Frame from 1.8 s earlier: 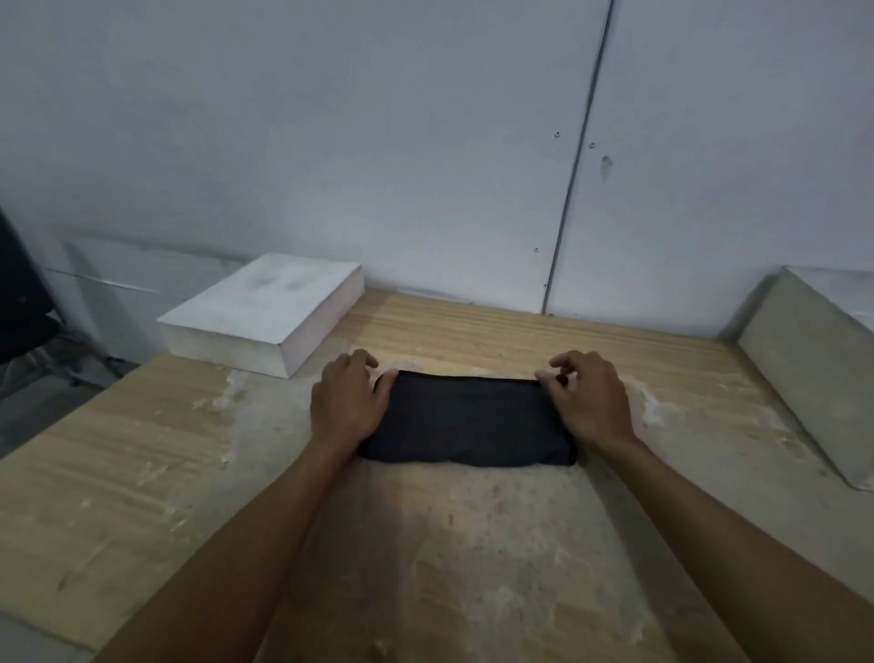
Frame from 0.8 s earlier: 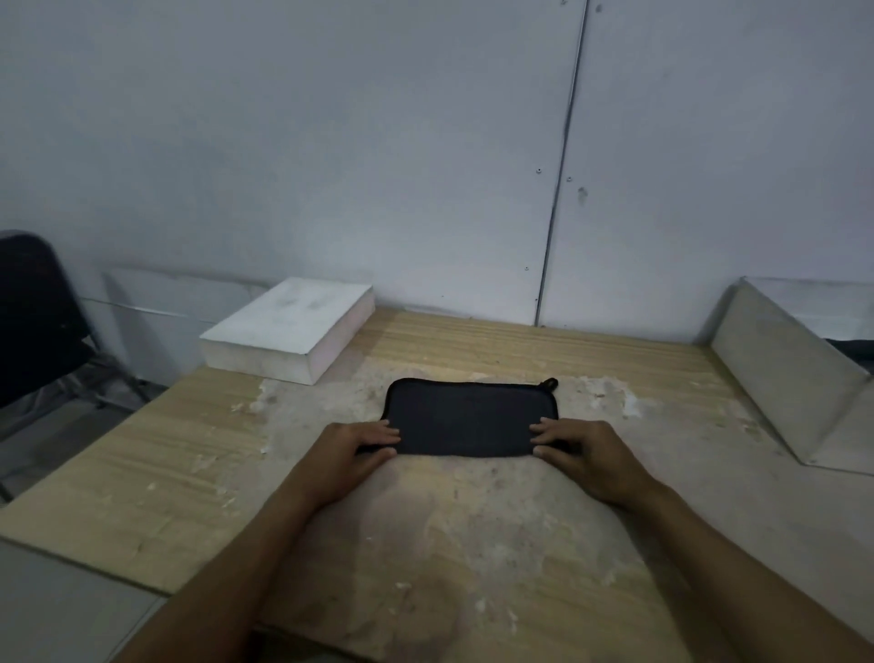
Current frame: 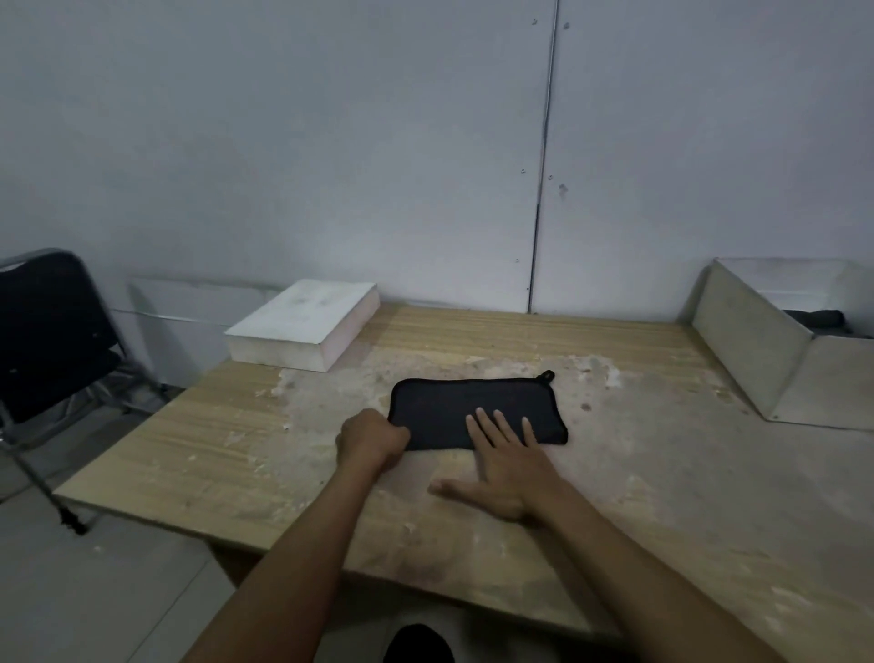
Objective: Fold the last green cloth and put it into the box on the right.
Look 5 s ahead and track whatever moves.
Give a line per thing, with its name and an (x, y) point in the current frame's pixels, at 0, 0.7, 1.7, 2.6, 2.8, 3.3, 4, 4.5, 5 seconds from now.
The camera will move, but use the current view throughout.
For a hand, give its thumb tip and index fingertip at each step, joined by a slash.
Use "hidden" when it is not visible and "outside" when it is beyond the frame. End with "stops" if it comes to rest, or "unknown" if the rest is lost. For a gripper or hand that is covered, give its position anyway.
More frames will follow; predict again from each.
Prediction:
dark green cloth: (475, 413) (528, 408) (506, 406) (514, 409) (521, 409) (518, 394) (510, 388) (514, 387) (518, 371)
left hand: (399, 433)/(386, 444) (522, 395)/(520, 379) (546, 430)/(549, 425) (494, 453)/(492, 403) (489, 439)/(492, 421) (477, 365)/(477, 390) (509, 377)/(503, 355) (502, 398)/(496, 362) (489, 372)/(492, 367)
right hand: (436, 481)/(470, 411) (489, 481)/(524, 410) (516, 388)/(515, 386) (518, 429)/(507, 393) (538, 461)/(520, 406) (545, 380)/(556, 396) (499, 374)/(503, 354) (522, 397)/(515, 370) (529, 388)/(520, 370)

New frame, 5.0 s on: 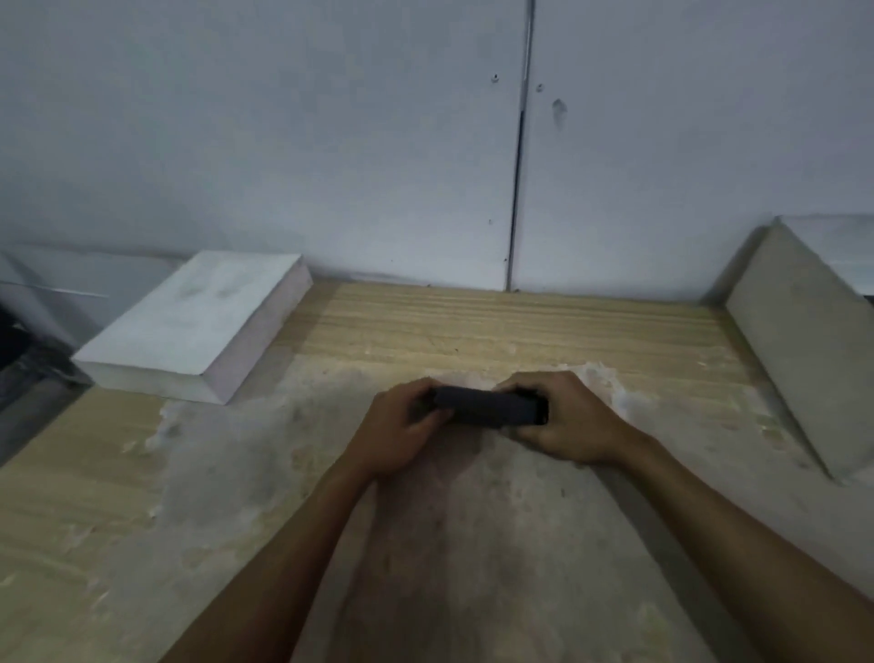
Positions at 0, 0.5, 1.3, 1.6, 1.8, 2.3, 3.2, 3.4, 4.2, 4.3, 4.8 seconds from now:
dark green cloth: (488, 406) (540, 307) outside outside outside (860, 285) outside outside stops
left hand: (447, 406)/(452, 396) (506, 278)/(511, 295) outside outside outside (846, 264)/(839, 274) (855, 270)/(818, 267) outside outside/(831, 247) outside/(796, 250) (712, 143)/(614, 109)
right hand: (503, 431)/(492, 403) (563, 302)/(560, 294) outside outside outside (871, 264)/outside outside outside outside outside (789, 142)/(796, 109)

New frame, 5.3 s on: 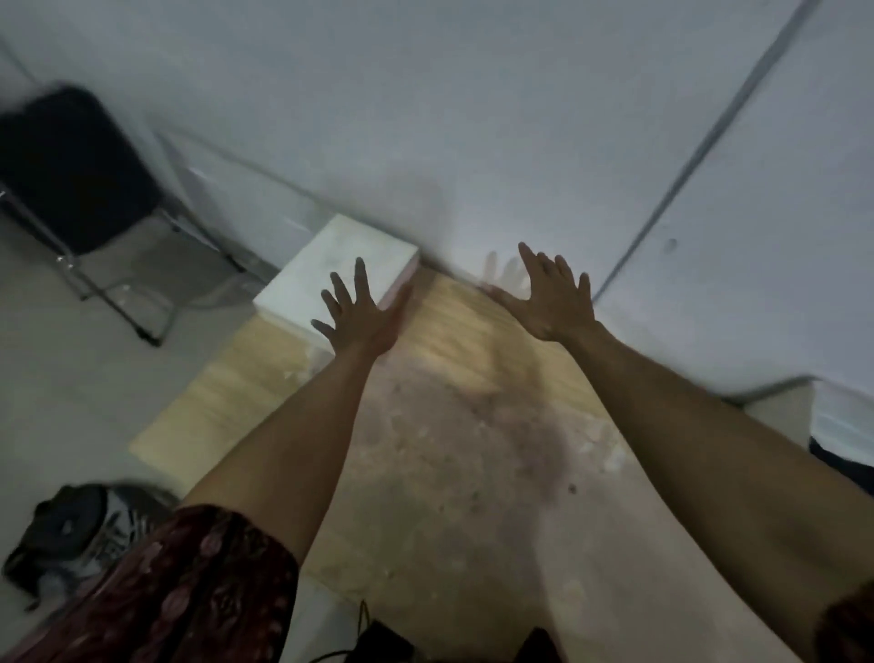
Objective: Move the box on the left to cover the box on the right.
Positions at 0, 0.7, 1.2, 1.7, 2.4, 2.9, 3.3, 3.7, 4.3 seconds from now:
white box lid: (337, 280) (335, 295) (362, 318) (387, 350) (395, 355) (409, 349) (470, 341) (636, 377) outside
left hand: (410, 284)/(359, 263) (289, 287)/(281, 328) (295, 284)/(287, 320) (377, 271)/(352, 282) (355, 323)/(316, 304) (387, 327)/(355, 305) (456, 320)/(426, 278) (646, 371)/(621, 306) outside
right hand: (488, 287)/(524, 245) (343, 249)/(379, 232) (385, 285)/(418, 273) (341, 390)/(394, 350) (399, 333)/(423, 308) (402, 342)/(437, 305) (471, 353)/(517, 310) (675, 395)/(748, 372) outside

